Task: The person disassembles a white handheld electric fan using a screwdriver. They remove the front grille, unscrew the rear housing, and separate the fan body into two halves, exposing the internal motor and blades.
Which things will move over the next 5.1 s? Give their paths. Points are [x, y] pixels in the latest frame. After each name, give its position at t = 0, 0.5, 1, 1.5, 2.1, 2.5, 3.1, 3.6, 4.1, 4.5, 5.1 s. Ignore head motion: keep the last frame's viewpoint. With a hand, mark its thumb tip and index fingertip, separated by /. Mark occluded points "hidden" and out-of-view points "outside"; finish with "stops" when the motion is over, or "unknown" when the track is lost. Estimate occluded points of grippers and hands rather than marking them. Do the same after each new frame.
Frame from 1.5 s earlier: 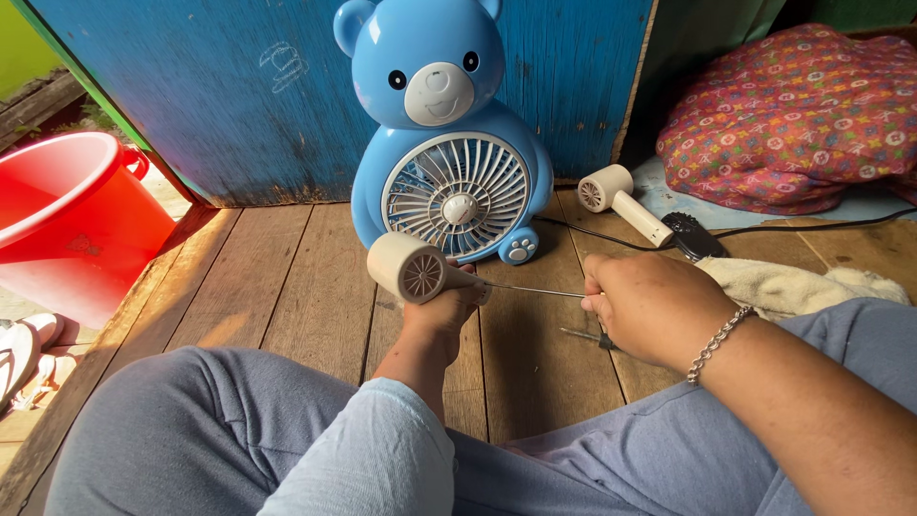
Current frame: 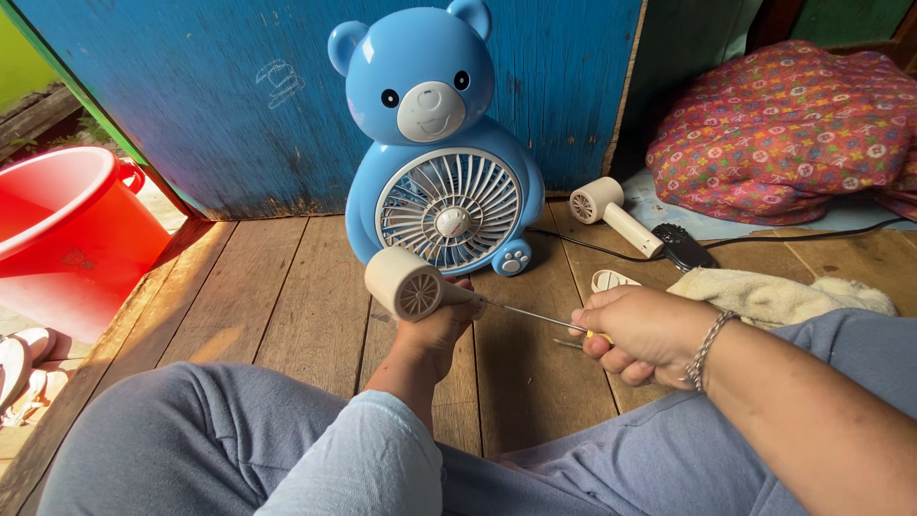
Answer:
white handheld fan: [426, 288] [431, 287] [432, 287] [428, 284] [432, 287] [420, 282] [425, 277] [408, 286] [409, 287] [460, 279] [553, 308]
yellow-handled screwdriver: [570, 325] [557, 311] [556, 315] [555, 328] [553, 339] [575, 291] [570, 303] [550, 342] [550, 314] [550, 291] [594, 218]
left hand: [476, 308]/[453, 279] [479, 308]/[456, 280] [479, 311]/[458, 283] [476, 301]/[455, 273] [480, 314]/[471, 288] [472, 285]/[452, 267] [480, 271]/[481, 263] [458, 283]/[449, 282] [454, 282]/[442, 280] [512, 297]/[492, 280] [501, 263]/[540, 276]
right hand: [571, 317]/[572, 333] [568, 314]/[577, 317] [570, 324]/[574, 322] [564, 328]/[569, 331] [558, 347]/[565, 355] [572, 321]/[601, 327] [548, 338]/[557, 341] [535, 381]/[532, 368] [527, 343]/[534, 343] [528, 299]/[529, 307] [581, 244]/[572, 258]

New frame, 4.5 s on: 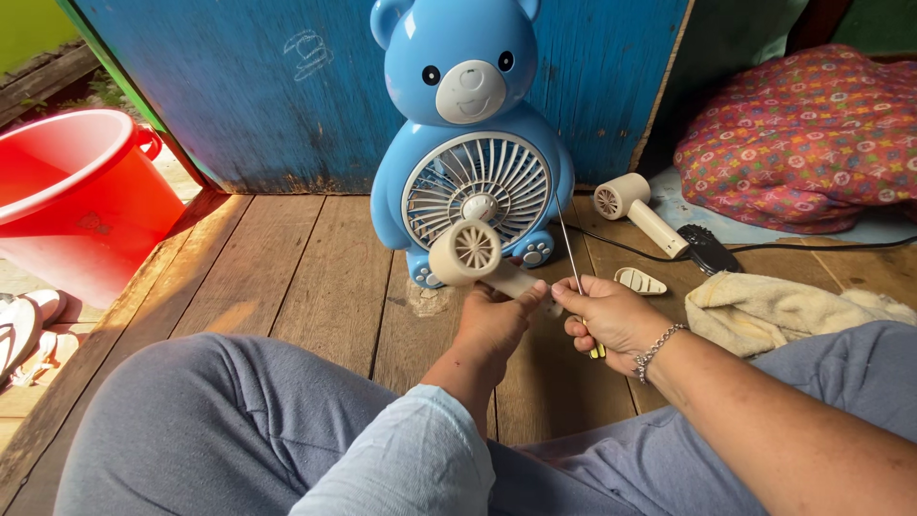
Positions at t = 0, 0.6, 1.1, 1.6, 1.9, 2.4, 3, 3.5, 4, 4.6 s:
white handheld fan: [487, 265] [588, 301] [554, 336] [566, 343] [570, 344] [572, 353] [558, 352] [546, 335] [542, 332] [526, 322]
yellow-handled screwdriver: [579, 284] [635, 212] [612, 240] [602, 237] [609, 248] [602, 266] [612, 264] [614, 273] [609, 269] [606, 265]
left hand: [541, 288]/[519, 269] [542, 251]/[581, 267] [551, 283]/[563, 291] [569, 297]/[566, 272] [574, 285]/[576, 267] [565, 275]/[588, 295] [544, 292]/[542, 287] [523, 279]/[524, 277] [521, 275]/[520, 270] [520, 269]/[512, 249]
right hand: [555, 291]/[555, 299] [620, 238]/[608, 252] [583, 263]/[584, 268] [571, 268]/[573, 274] [577, 265]/[579, 274] [574, 272]/[575, 285] [613, 276]/[600, 266] [640, 285]/[636, 278] [638, 279]/[629, 273] [633, 271]/[621, 266]

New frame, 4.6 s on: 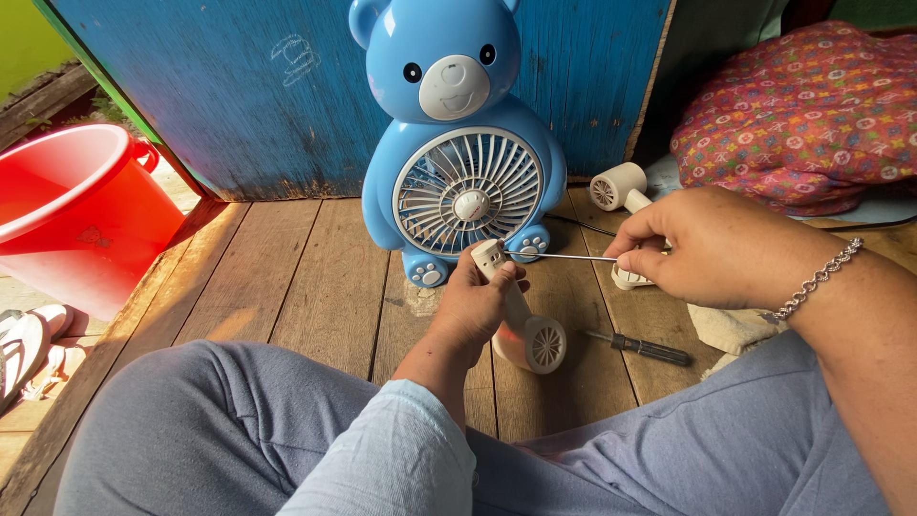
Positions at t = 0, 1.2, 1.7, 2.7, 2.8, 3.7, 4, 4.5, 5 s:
white handheld fan: [519, 318] [492, 293] stops
yellow-handled screwdriver: [593, 258] [577, 278] [581, 251] [584, 248] [584, 247] [587, 247] stops
left hand: [510, 265]/[502, 246] [490, 253]/[479, 230] [485, 250]/[473, 228] [487, 251]/[475, 232] [486, 251]/[477, 232] stops
right hand: [619, 262]/[609, 258] [585, 286]/[589, 293] [608, 262]/[615, 261] [589, 263]/[612, 239] [593, 257]/[624, 250] [605, 248]/[630, 242] [604, 260]/[647, 253] [596, 265]/[640, 249] [603, 281]/[636, 257]

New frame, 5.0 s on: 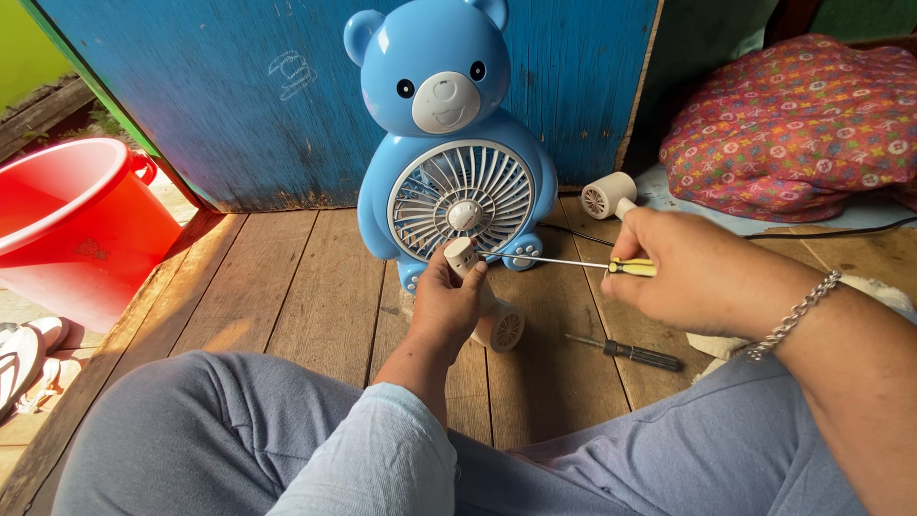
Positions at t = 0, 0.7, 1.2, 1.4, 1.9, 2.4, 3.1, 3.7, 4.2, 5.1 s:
white handheld fan: [487, 304] [489, 303] [489, 303] [491, 300] [489, 304] [490, 306] [492, 308] [493, 307] [494, 308] [532, 291]
yellow-handled screwdriver: [579, 264] [584, 266] [591, 282] [592, 282] [585, 293] [591, 283] [584, 289] [585, 284] [596, 298] [604, 315]
left hand: [485, 264]/[477, 244] [488, 265]/[477, 240] [491, 264]/[486, 244] [490, 263]/[486, 243] [492, 269]/[486, 249] [493, 269]/[490, 248] [495, 269]/[490, 248] [499, 271]/[496, 252] [503, 274]/[500, 255] [530, 311]/[564, 283]
right hand: [594, 291]/[626, 267] [596, 286]/[622, 270] [605, 284]/[624, 306] [613, 292]/[636, 307] [610, 285]/[609, 318] [605, 266]/[600, 283] [602, 293]/[596, 312] [592, 284]/[589, 301] [601, 295]/[593, 315] [607, 330]/[614, 319]

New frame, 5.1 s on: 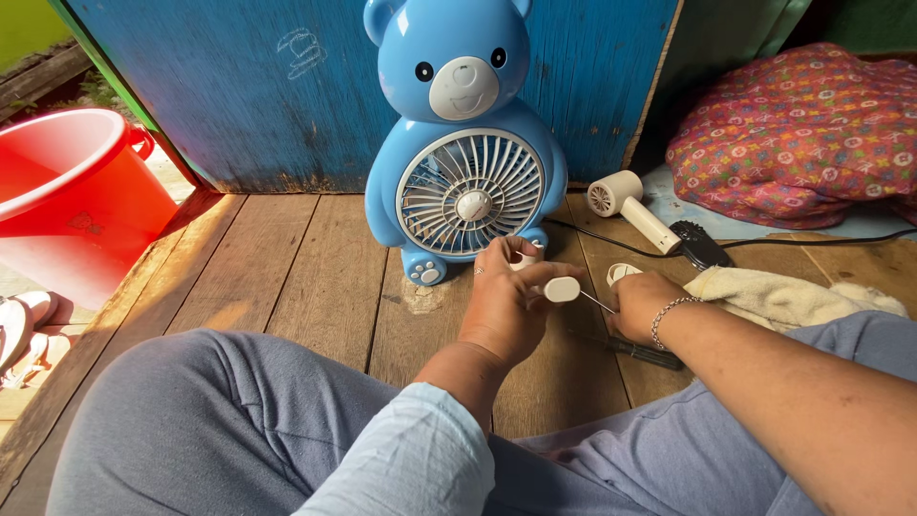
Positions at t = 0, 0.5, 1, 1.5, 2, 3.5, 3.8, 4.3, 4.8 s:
white handheld fan: [545, 280] [580, 268] [567, 277] [557, 282] [556, 283] [554, 283] [547, 289] [548, 286] [516, 289]
left hand: [540, 300]/[578, 273] [574, 344]/[609, 316] [562, 305]/[543, 296] [559, 306]/[538, 293] [558, 306]/[536, 292] [554, 307]/[534, 291] [531, 297]/[536, 297] [538, 280]/[539, 296] [525, 285]/[523, 302]
right hand: [611, 323]/[619, 312] [581, 262]/[558, 274] [565, 281]/[553, 284] [557, 286]/[542, 290] [556, 284]/[541, 292] [551, 287]/[540, 294] [543, 295]/[548, 303] [544, 294]/[544, 300] [526, 315]/[516, 303]

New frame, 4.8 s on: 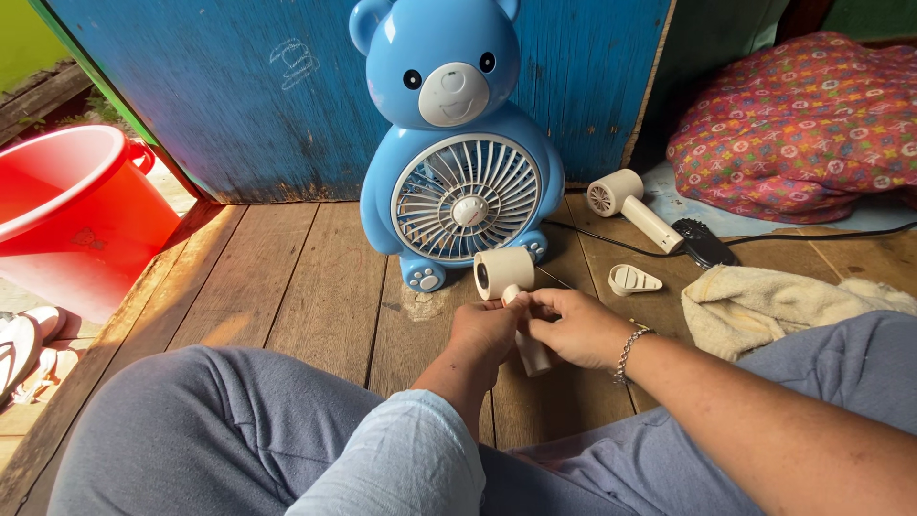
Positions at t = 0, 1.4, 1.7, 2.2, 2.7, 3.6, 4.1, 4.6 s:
white handheld fan: [516, 297] [492, 294] [476, 292] [456, 277] [468, 276] [492, 261] [530, 266] [589, 215]
small white fan stand base: [633, 281] [596, 250] [542, 331] [547, 305] [547, 316] [562, 303] [525, 295] [562, 263]
left hand: [524, 293]/[524, 309] [467, 277]/[501, 295] [489, 288]/[498, 285] [486, 269]/[492, 269] [496, 274]/[503, 273] [526, 259]/[527, 267] [548, 303]/[526, 278] [542, 319]/[528, 298]
right hand: [526, 323]/[517, 311] [607, 221]/[575, 236] [543, 338]/[543, 315] [526, 325]/[530, 293] [527, 343]/[530, 307] [563, 228]/[542, 272] [528, 261]/[531, 237] [594, 198]/[590, 170]

